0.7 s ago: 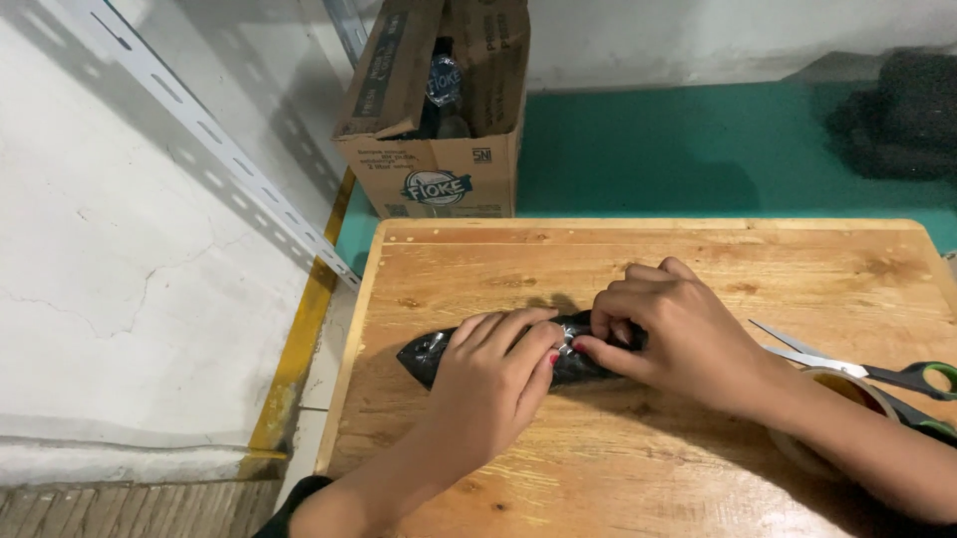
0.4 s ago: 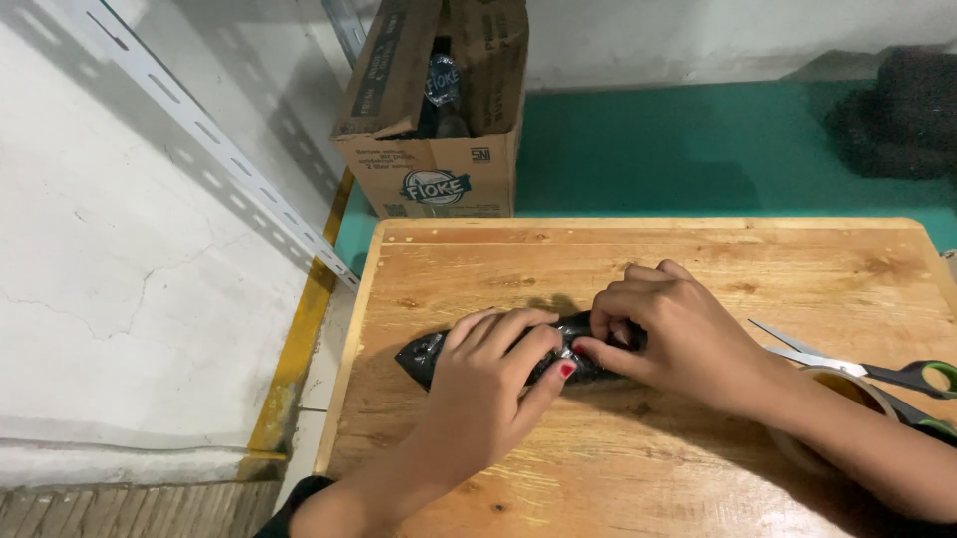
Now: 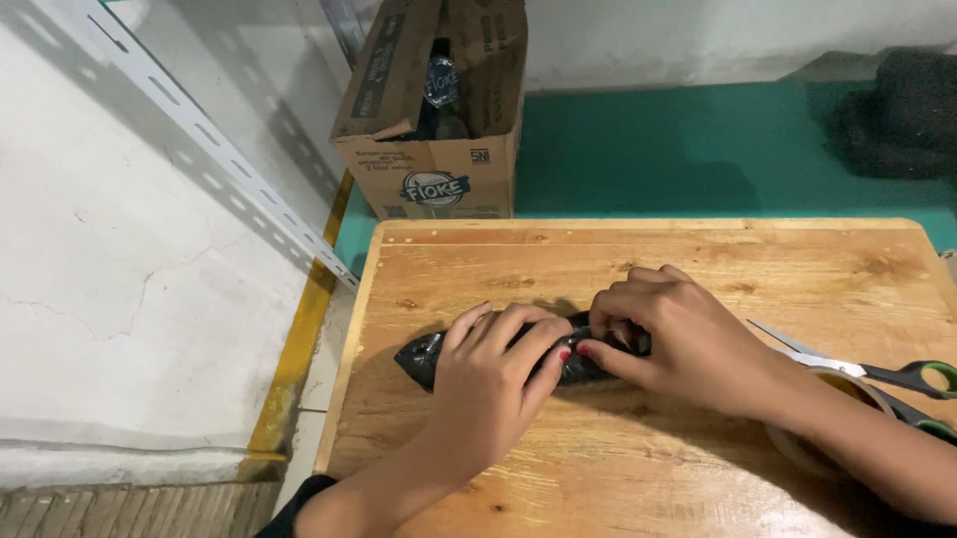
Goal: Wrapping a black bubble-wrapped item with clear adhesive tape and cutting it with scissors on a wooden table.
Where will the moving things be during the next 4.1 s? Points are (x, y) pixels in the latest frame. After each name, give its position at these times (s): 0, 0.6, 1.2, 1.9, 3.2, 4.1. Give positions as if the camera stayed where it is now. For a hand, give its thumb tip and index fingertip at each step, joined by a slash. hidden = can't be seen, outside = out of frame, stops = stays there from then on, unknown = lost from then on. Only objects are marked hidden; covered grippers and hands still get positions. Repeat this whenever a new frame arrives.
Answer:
left hand: (560, 344)/(567, 328) (563, 348)/(567, 308) (562, 349)/(561, 305) (554, 351)/(575, 332) (556, 354)/(558, 336) (585, 379)/(575, 329)
right hand: (583, 349)/(604, 344) (616, 350)/(592, 319) (640, 347)/(625, 326) (642, 340)/(656, 331) (626, 390)/(607, 338) (606, 375)/(611, 322)

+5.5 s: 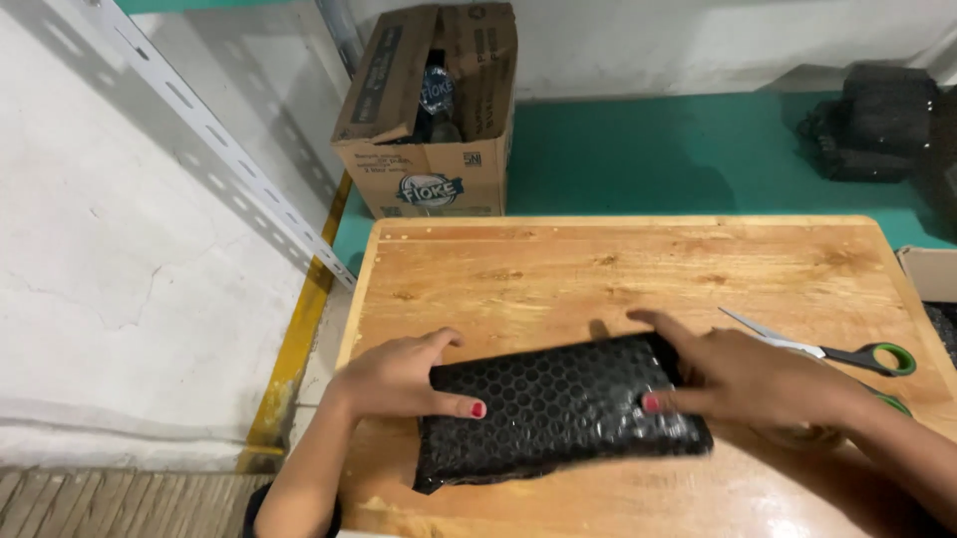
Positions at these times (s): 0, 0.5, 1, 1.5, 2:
black bubble-wrapped package: (556, 408) (576, 336) (597, 187) (570, 129) (549, 155)
left hand: (482, 404)/(466, 339) (537, 368)/(541, 323) (607, 188)/(578, 198) (576, 132)/(540, 159) (563, 172)/(523, 165)
right hand: (644, 398)/(631, 316) (661, 245)/(669, 194) (632, 145)/(645, 145) (554, 133)/(594, 120) (545, 160)/(567, 131)

